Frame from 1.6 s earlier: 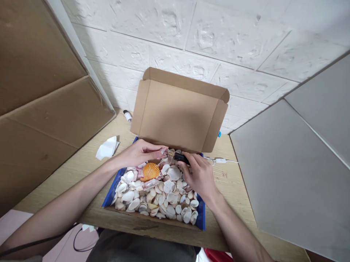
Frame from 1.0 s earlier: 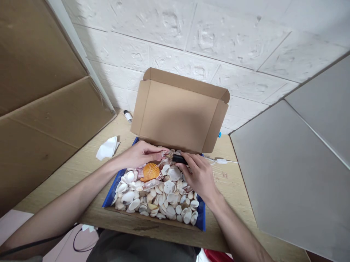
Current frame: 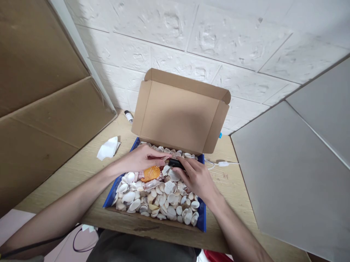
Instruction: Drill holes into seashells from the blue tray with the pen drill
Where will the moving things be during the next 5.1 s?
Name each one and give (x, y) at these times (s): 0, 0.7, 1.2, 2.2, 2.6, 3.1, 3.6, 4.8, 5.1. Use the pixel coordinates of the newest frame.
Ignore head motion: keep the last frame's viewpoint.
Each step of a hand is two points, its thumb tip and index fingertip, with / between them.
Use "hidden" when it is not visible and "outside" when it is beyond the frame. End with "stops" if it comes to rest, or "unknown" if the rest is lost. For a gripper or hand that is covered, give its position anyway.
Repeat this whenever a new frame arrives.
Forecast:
black pen drill: (177, 164) (176, 164) (177, 163) (177, 162) (177, 162) (179, 161) (183, 158) (185, 156) (185, 156)
small pink and white seashell: (166, 159) (166, 159) (167, 157) (165, 154) (165, 154) (163, 150) (163, 149) (163, 152) (164, 153)
left hand: (166, 163)/(174, 155) (165, 162)/(173, 155) (166, 162)/(173, 151) (166, 160)/(168, 162) (167, 157)/(164, 163) (165, 153)/(169, 154) (166, 152)/(168, 147) (165, 153)/(169, 149) (165, 153)/(170, 150)
right hand: (175, 169)/(175, 158) (175, 170)/(174, 158) (176, 169)/(175, 157) (176, 168)/(176, 156) (175, 168)/(177, 156) (178, 166)/(177, 154) (181, 163)/(181, 153) (184, 160)/(184, 150) (184, 160)/(184, 150)

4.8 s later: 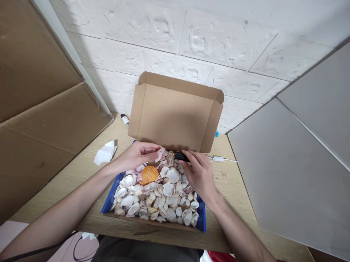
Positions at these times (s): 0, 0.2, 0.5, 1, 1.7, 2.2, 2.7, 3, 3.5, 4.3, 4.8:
black pen drill: (182, 156) (182, 157) (182, 157) (181, 159) (180, 159) (181, 159) (181, 159) (180, 163) stops
left hand: (161, 155)/(166, 151) (162, 155)/(167, 152) (162, 156)/(167, 152) (162, 157)/(166, 153) (163, 158)/(166, 154) (163, 159)/(166, 156) (163, 159)/(165, 155) (163, 160)/(164, 156) (162, 161)/(164, 157) (161, 164)/(164, 159) (162, 165)/(162, 160)
right hand: (181, 161)/(181, 151) (181, 161)/(181, 151) (182, 161)/(182, 151) (179, 163)/(179, 154) (179, 162)/(179, 155) (180, 163)/(179, 155) (179, 163)/(179, 154) (175, 166)/(178, 156) stops

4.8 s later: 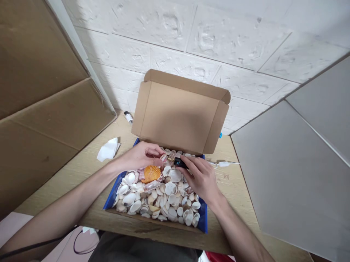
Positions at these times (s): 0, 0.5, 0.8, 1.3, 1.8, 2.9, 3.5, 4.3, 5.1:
small pink and white seashell: (164, 158) (164, 161) (165, 162) (163, 149) (163, 149) (163, 155) stops
left hand: (165, 164)/(165, 159) (165, 167)/(167, 163) (166, 167)/(166, 162) (166, 152)/(166, 147) (165, 152)/(168, 147) (165, 158)/(171, 155) stops
right hand: (179, 168)/(179, 157) (176, 172)/(175, 160) (174, 174)/(173, 159) (179, 166)/(179, 154) (180, 165)/(180, 154) (182, 166)/(179, 155) (181, 166)/(179, 157) (178, 168)/(177, 158) (178, 168)/(177, 157)

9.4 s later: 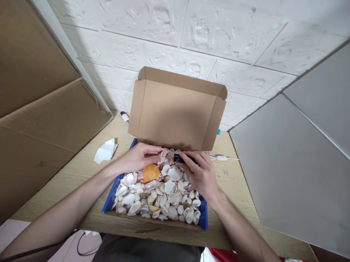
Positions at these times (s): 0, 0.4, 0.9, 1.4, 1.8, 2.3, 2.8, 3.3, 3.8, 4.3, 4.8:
black pen drill: (181, 159) (178, 163) stops
right hand: (181, 163)/(178, 153) (175, 168)/(174, 156) stops

